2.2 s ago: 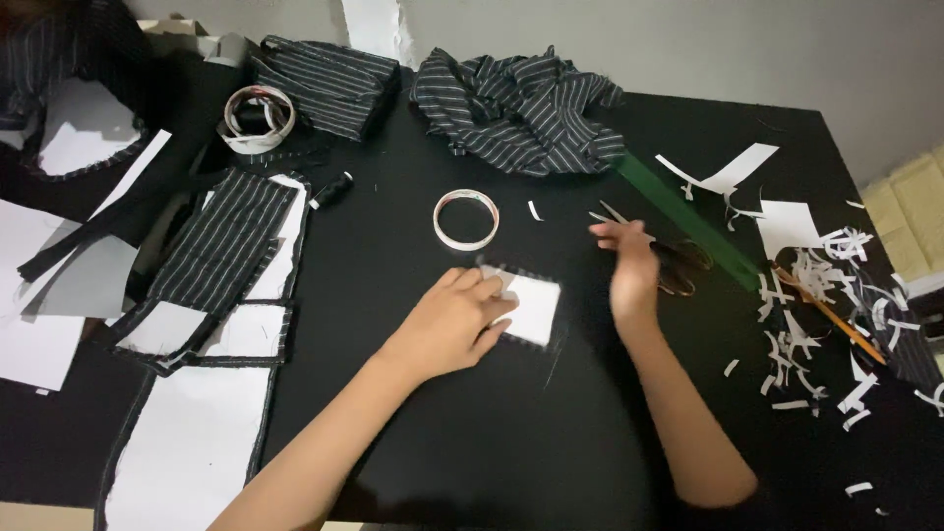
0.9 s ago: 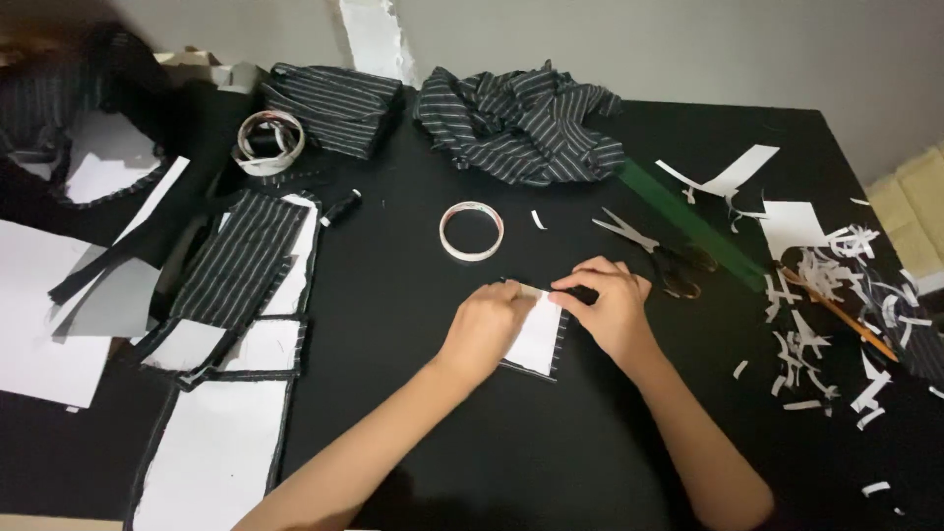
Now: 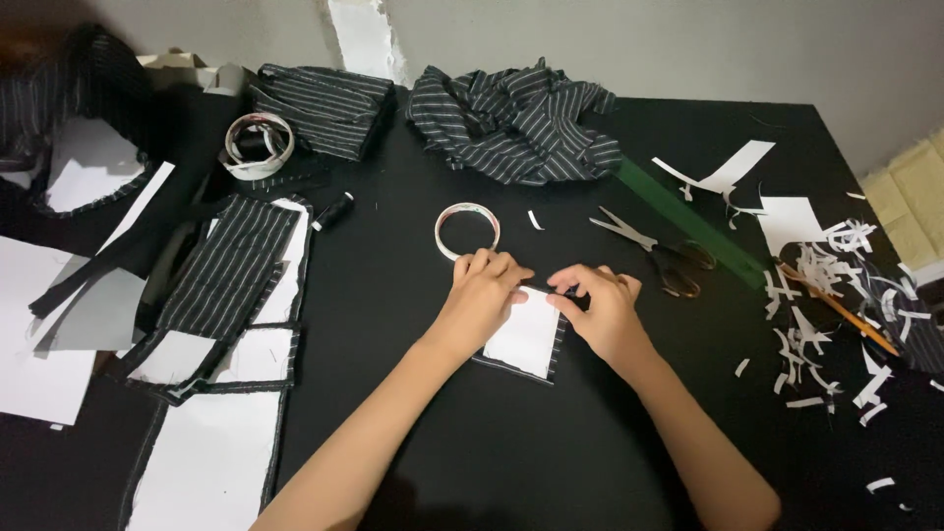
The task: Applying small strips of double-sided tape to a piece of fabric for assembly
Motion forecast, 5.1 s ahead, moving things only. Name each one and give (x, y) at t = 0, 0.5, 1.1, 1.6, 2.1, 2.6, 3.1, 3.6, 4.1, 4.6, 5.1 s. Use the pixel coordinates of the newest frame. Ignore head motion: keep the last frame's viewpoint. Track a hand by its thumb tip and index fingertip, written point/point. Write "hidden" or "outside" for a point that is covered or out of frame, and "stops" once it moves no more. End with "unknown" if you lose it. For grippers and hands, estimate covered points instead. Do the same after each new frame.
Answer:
small pinstriped fabric rectangle with white backing: (521, 333) (520, 336) (521, 333) (517, 333) (544, 312) (541, 314) (538, 317) stops
left hand: (524, 296)/(527, 286) (518, 296)/(515, 296) (518, 300)/(512, 290) (517, 298)/(511, 289) (506, 300)/(489, 301) (526, 312)/(514, 313) (519, 287)/(532, 261) (516, 298)/(539, 268) (521, 296)/(524, 298) (515, 296)/(511, 289) (529, 314)/(534, 313)
right hand: (548, 299)/(551, 289) (553, 303)/(548, 305) (580, 314)/(577, 315) (556, 324)/(547, 308) (639, 309)/(651, 303) (563, 293)/(571, 268) (556, 308)/(559, 295) (554, 307)/(554, 286) (555, 302)/(555, 299) (558, 302)/(576, 297) (557, 302)/(563, 291)

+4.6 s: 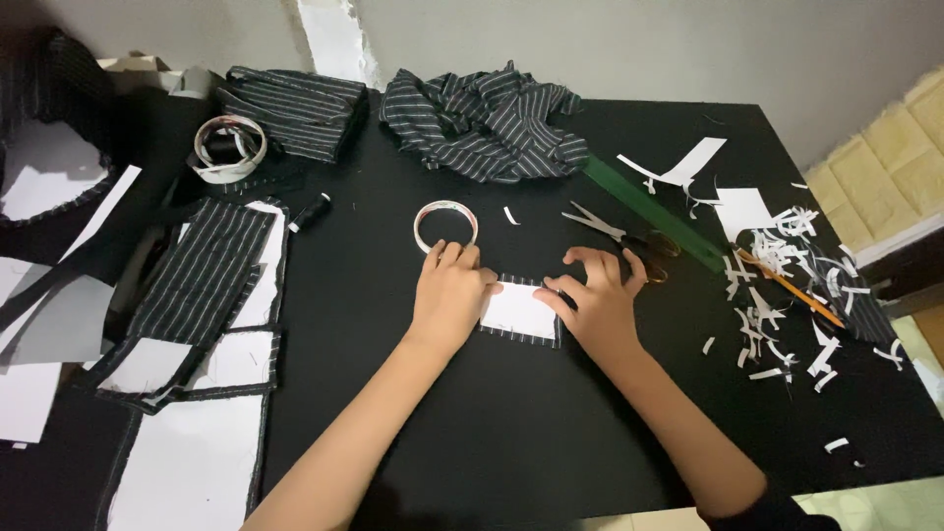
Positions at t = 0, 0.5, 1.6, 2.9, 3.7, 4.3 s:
small pinstriped fabric rectangle with white backing: (519, 310) (520, 312) (522, 312) (530, 313) (538, 327) (536, 327)
left hand: (495, 289)/(491, 283) (511, 305)/(515, 303) (506, 300)/(514, 305) (536, 318)/(525, 319) (532, 320)/(529, 324) (515, 314)/(512, 298)
right hand: (538, 292)/(554, 286) (536, 292)/(542, 281) (544, 300)/(558, 292) (569, 282)/(571, 273) (557, 296)/(563, 284) (553, 310)/(554, 296)

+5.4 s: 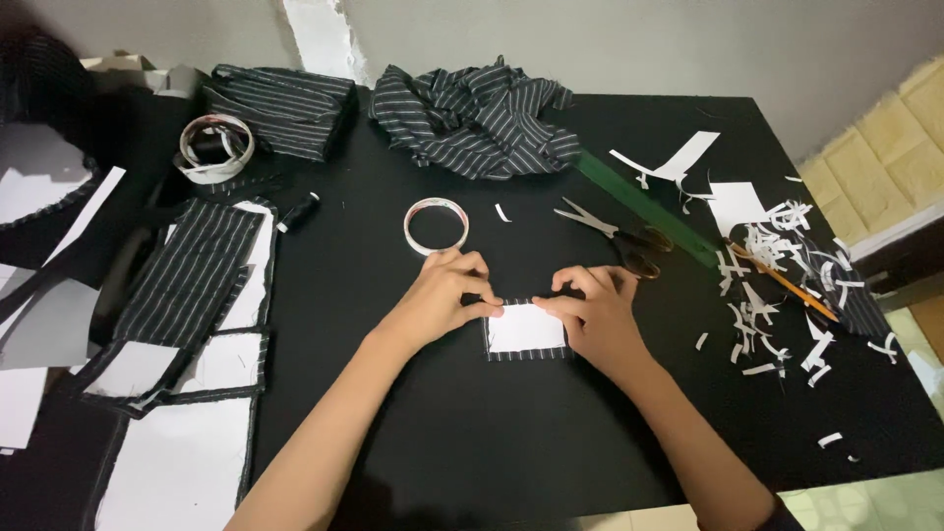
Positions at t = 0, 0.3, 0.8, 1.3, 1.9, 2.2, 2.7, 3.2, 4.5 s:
small pinstriped fabric rectangle with white backing: (528, 327) (526, 328) (527, 331) (529, 333) (531, 334) (529, 334) (526, 334) (533, 313) (537, 350)
left hand: (499, 315)/(491, 312) (500, 313)/(492, 309) (514, 319)/(528, 307) (538, 331)/(536, 307) (537, 332)/(533, 309) (536, 332)/(535, 309) (490, 298)/(492, 283) (513, 298)/(499, 248) (521, 309)/(526, 315)
right hand: (552, 305)/(538, 306) (552, 309)/(530, 309) (548, 309)/(555, 307) (546, 310)/(564, 307) (547, 303)/(576, 295) (544, 304)/(562, 308) (581, 301)/(575, 279) (561, 307)/(579, 300) (532, 304)/(529, 299)

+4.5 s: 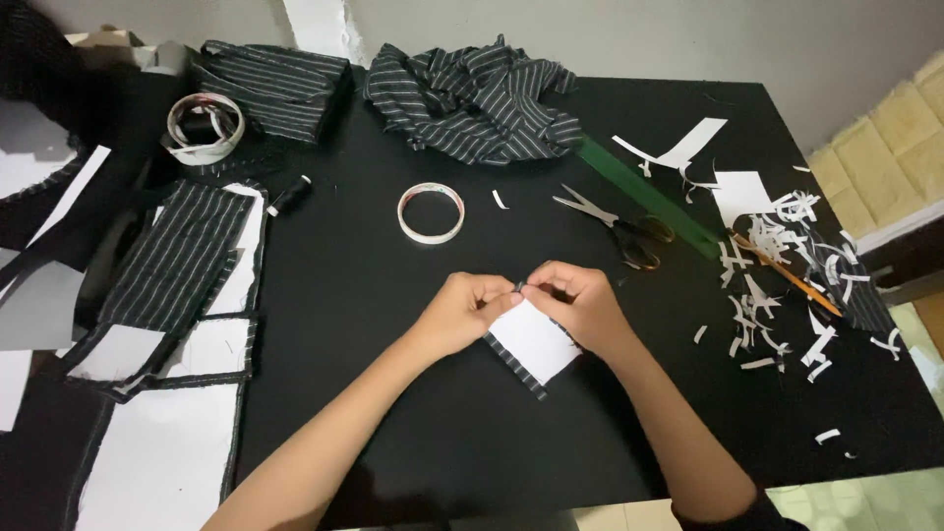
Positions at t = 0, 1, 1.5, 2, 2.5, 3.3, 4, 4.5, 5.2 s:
small pinstriped fabric rectangle with white backing: (531, 341) (507, 301) (495, 275) (527, 230) (509, 275) (532, 240) (555, 241) (563, 232) (379, 325)
left hand: (515, 298)/(520, 305) (488, 254)/(498, 271) (459, 232)/(468, 237) (493, 253)/(457, 247) (505, 264)/(519, 278) (486, 255)/(485, 237) (462, 258)/(480, 233) (468, 398)/(456, 328) (338, 427)/(338, 385)
right hand: (526, 294)/(524, 289) (529, 283)/(525, 294) (537, 273)/(536, 270) (551, 275)/(546, 279) (573, 249)/(562, 265) (570, 251)/(569, 257) (596, 234)/(584, 254) (591, 246)/(590, 256) (430, 297)/(424, 309)

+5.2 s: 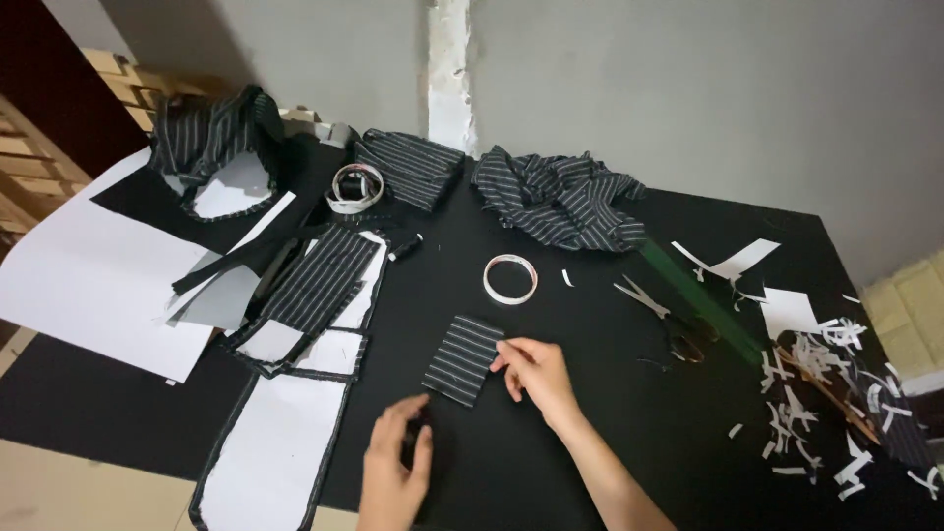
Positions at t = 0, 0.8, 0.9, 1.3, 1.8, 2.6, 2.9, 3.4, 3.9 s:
spool of black thread: (406, 246) (424, 240) (454, 248) (515, 309) (501, 299) (524, 324) (527, 325) (565, 308) (554, 309)
sewing needle: hidden hidden hidden (534, 312) (604, 306) hidden hidden hidden hidden
left hand: (423, 430)/(427, 398) (431, 251)/(426, 233) (460, 248)/(454, 230) (518, 303)/(518, 302) (511, 300)/(504, 299) (542, 333)/(545, 318) (513, 304)/(519, 305) (502, 294)/(504, 291) (523, 305)/(524, 298)
right hand: (501, 347)/(493, 355) (522, 338)/(515, 371) (523, 338)/(514, 360) (553, 322)/(553, 306) (609, 316)/(607, 319) (546, 325)/(547, 323) (532, 335)/(537, 308) (576, 317)/(563, 304) (557, 323)/(562, 307)

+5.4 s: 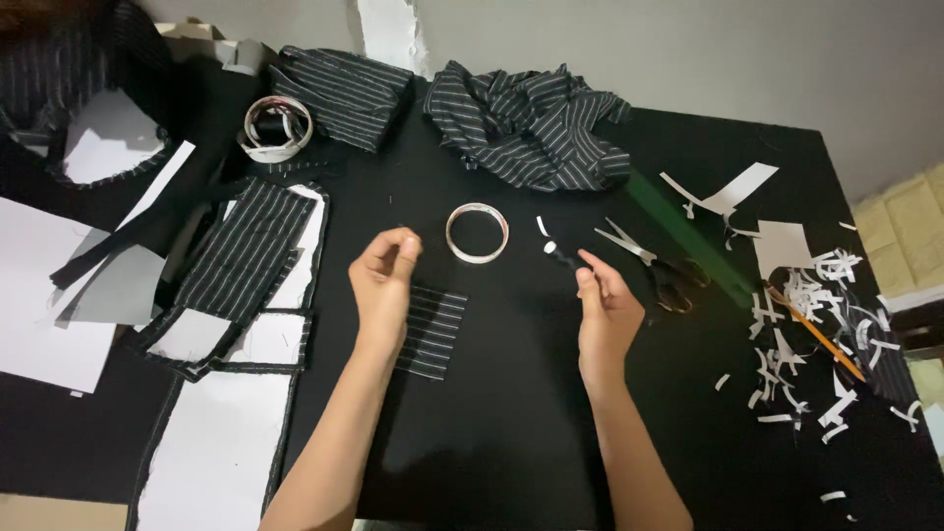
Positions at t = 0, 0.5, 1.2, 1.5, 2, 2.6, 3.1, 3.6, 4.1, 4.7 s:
spool of black thread: (566, 258) (522, 235) hidden hidden hidden hidden hidden hidden hidden hidden
left hand: (415, 237)/(420, 240) (367, 208)/(365, 207) (537, 162)/(536, 167) (535, 158)/(539, 173) (588, 190)/(597, 174) (598, 190)/(610, 184) (605, 192)/(619, 181) (594, 187)/(617, 175) (591, 183)/(616, 167) (589, 181)/(616, 171)
right hand: (580, 271)/(581, 255) (533, 246)/(540, 235) (533, 178)/(539, 137) (557, 172)/(557, 162) (608, 177)/(608, 158) (605, 193)/(615, 180) (602, 200)/(612, 190) (608, 193)/(612, 186) (607, 192)/(614, 186) (596, 199)/(611, 182)

